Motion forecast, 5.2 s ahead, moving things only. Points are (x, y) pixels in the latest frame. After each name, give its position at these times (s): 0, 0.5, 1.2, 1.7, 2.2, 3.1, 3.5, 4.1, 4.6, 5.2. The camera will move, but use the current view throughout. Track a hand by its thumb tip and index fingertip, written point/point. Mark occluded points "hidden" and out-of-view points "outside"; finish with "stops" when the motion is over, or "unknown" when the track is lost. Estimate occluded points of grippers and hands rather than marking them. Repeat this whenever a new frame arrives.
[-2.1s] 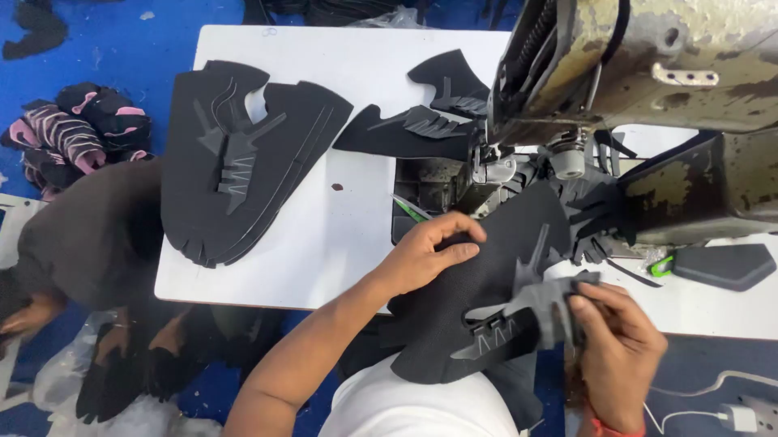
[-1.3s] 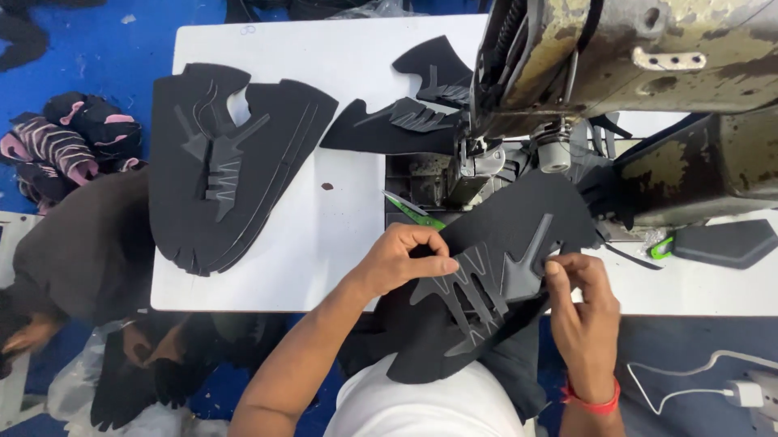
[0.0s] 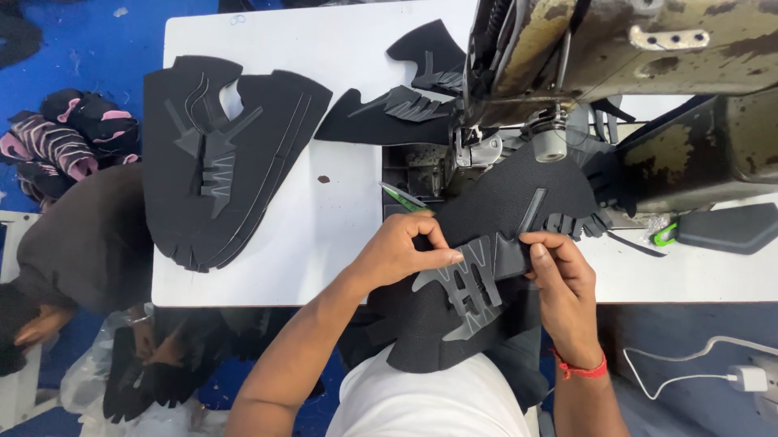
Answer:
black shoe upper: (477, 269) (479, 271) (479, 272) (479, 271) (481, 272) (487, 250) (479, 237) (425, 226) (417, 213) (420, 205)
grey pronged overlay piece: (477, 267) (476, 266) (477, 268) (478, 268) (479, 267) (474, 265) (465, 258) (419, 227) (413, 207) (427, 184)
left hand: (457, 261)/(443, 258) (459, 259)/(441, 258) (463, 262)/(444, 258) (462, 260)/(446, 256) (465, 262)/(447, 259) (476, 251)/(459, 218) (473, 240)/(463, 223) (428, 205)/(428, 197) (421, 186)/(432, 176) (430, 163)/(438, 154)
right hand: (536, 247)/(524, 239) (536, 246)/(522, 237) (532, 252)/(524, 239) (533, 251)/(525, 238) (504, 273)/(516, 248) (500, 275)/(497, 254) (493, 268)/(492, 246) (445, 247)/(446, 226) (437, 224)/(440, 203) (454, 186)/(459, 170)

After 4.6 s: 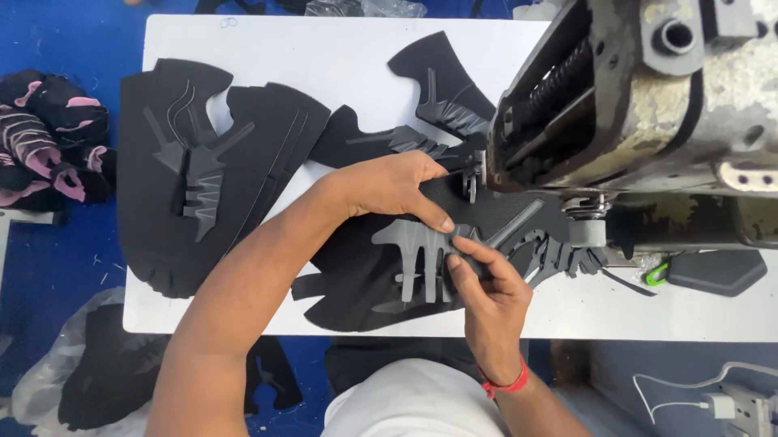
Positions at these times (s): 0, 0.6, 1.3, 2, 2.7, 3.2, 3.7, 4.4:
black shoe upper: (435, 251) (440, 244) (445, 226) (449, 225) (452, 230) (444, 233) stops
grey pronged overlay piece: (432, 245) (448, 221) (453, 207) (455, 206) (464, 214) (453, 204) stops
left hand: (444, 229)/(453, 213) (454, 200)/(460, 187) (463, 185)/(467, 169) (467, 188)/(454, 138) (464, 228)/(449, 150) (456, 213)/(444, 162) stops
right hand: (455, 263)/(458, 240) (477, 226)/(483, 209) (487, 209)/(504, 191) (497, 214)/(506, 194) (499, 232)/(499, 222) (482, 224)/(485, 201) (480, 224)/(476, 213) (493, 242)/(473, 214)

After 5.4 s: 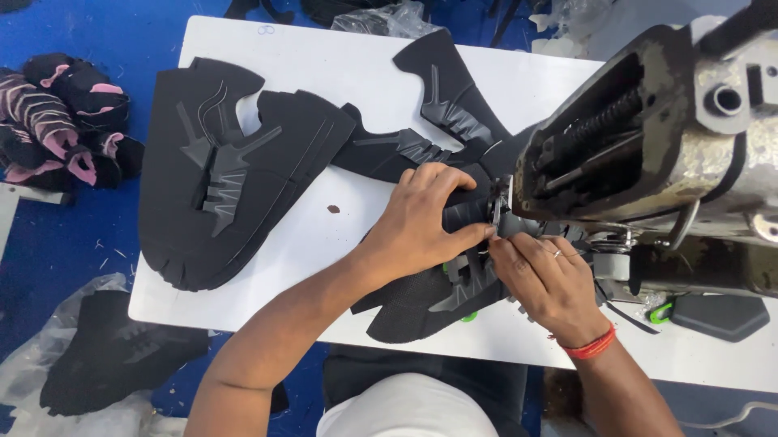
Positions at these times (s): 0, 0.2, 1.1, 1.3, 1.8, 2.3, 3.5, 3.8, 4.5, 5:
black shoe upper: (464, 251) (464, 250) (471, 256) (468, 256) (470, 247) (470, 241) (473, 234) (468, 238) (500, 240) (503, 231)
grey pronged overlay piece: (477, 218) (477, 218) (478, 228) (476, 228) (477, 218) (478, 210) (488, 208) (469, 213) (488, 252) (499, 246)
left hand: (485, 233)/(469, 187) (487, 233)/(467, 188) (489, 247)/(471, 188) (487, 244)/(468, 186) (489, 234)/(471, 177) (486, 231)/(476, 169) (491, 226)/(498, 160) (481, 191)/(476, 157) (466, 234)/(465, 220) (470, 235)/(467, 229)
right hand: (500, 252)/(497, 237) (497, 253)/(493, 239) (516, 254)/(525, 235) (517, 254)/(517, 231) (523, 242)/(526, 223) (525, 235)/(529, 222) (525, 231)/(533, 216) (440, 324)/(423, 339) (556, 282)/(574, 254) (514, 294)/(513, 272)

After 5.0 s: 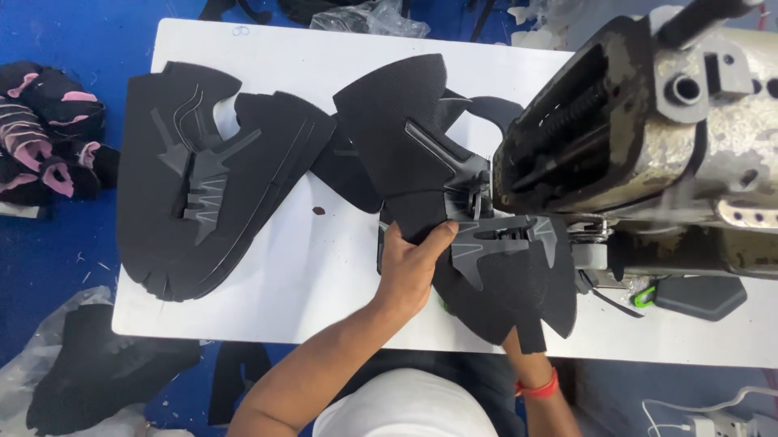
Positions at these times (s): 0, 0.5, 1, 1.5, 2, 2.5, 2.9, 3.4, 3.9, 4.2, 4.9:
black shoe upper: (486, 225) (486, 226) (480, 220) (480, 220) (480, 220) (492, 233) (476, 243) (481, 240) (468, 219) (469, 215) (476, 227)
grey pronged overlay piece: (480, 239) (474, 234) (481, 235) (481, 235) (481, 235) (477, 229) (495, 224) (491, 221) (485, 213) (484, 222) (479, 234)
black shoe upper with grey trim: (353, 158) (353, 158) (364, 161) (367, 191) (372, 138) (374, 10) hidden hidden hidden hidden hidden
green-handled scissors: hidden hidden (472, 348) (414, 269) (426, 277) (471, 289) stops
left hand: (452, 229)/(449, 224) (451, 216)/(446, 209) (394, 200)/(389, 168) (394, 223)/(373, 142) (375, 129)/(364, 111) (473, 170)/(476, 121) (469, 230)/(461, 189) (463, 221)/(448, 162) (468, 187)/(486, 117) (484, 174)/(508, 129) (453, 210)/(406, 133)
right hand: (501, 286)/(499, 264) (441, 282)/(446, 253) (459, 336)/(468, 314) (409, 304)/(445, 280) (448, 314)/(447, 298) (562, 322)/(562, 303) (557, 255)/(542, 242) (539, 235)/(496, 208) (526, 261)/(494, 221) (517, 260)/(493, 222) (514, 224)/(520, 217)

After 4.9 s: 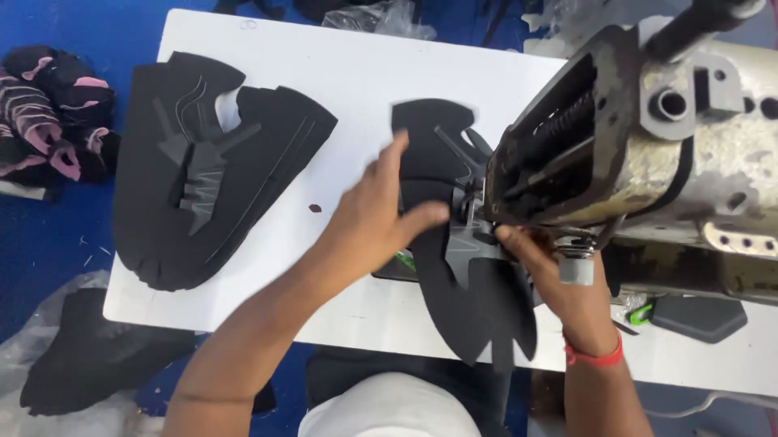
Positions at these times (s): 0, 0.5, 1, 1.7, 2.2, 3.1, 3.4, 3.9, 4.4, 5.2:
black shoe upper: (468, 231) (446, 229) (442, 231) (442, 220) (449, 228) stops
grey pronged overlay piece: (468, 238) (454, 231) (449, 232) (445, 223) (458, 227) (449, 222) stops
left hand: (443, 212)/(400, 134) (456, 209)/(473, 162) (450, 214)/(470, 163) (461, 206)/(489, 155) (458, 238)/(466, 183) (455, 235)/(461, 184) (452, 227)/(461, 183) (465, 238)/(462, 185) stops
right hand: (505, 230)/(511, 223) (494, 234)/(501, 228) (494, 242)/(500, 231) (482, 242)/(504, 245) (491, 257)/(492, 233) (480, 251)/(472, 233) (482, 249)/(474, 235) (494, 263)/(475, 243) (484, 261)/(477, 243) (488, 248)/(484, 227)

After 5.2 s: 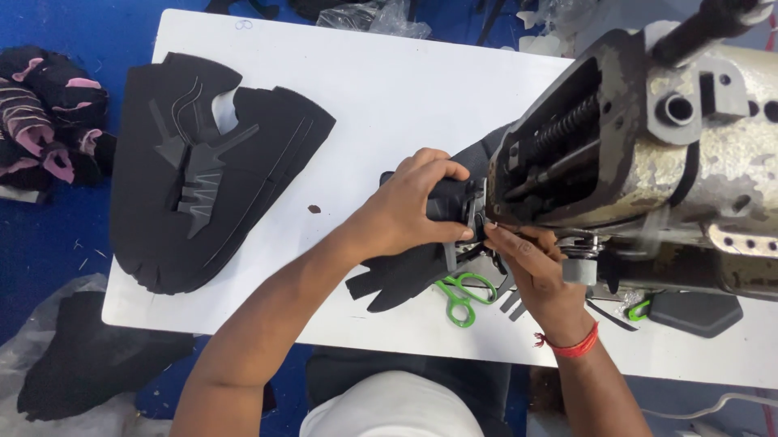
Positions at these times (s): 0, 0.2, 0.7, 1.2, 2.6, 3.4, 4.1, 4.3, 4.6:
black shoe upper: (447, 225) (448, 228) (448, 228) (449, 224) (479, 229) (479, 223) (482, 228) (460, 225) (458, 231)
grey pronged overlay piece: (453, 216) (452, 216) (454, 212) (454, 204) (473, 245) (479, 239) (476, 238) (480, 231) (488, 223)
left hand: (467, 238)/(464, 180) (464, 241)/(464, 182) (466, 237)/(476, 176) (463, 233)/(478, 171) (458, 224)/(457, 206) (464, 219)/(466, 213) (454, 220)/(449, 193) (462, 244)/(460, 226) (489, 255)/(491, 252)
right hand: (492, 246)/(488, 225) (493, 247)/(489, 226) (498, 244)/(493, 227) (494, 240)/(495, 219) (530, 271)/(534, 254) (539, 281)/(552, 251) (541, 282)/(554, 257) (598, 244)/(613, 233) (658, 198)/(658, 168)

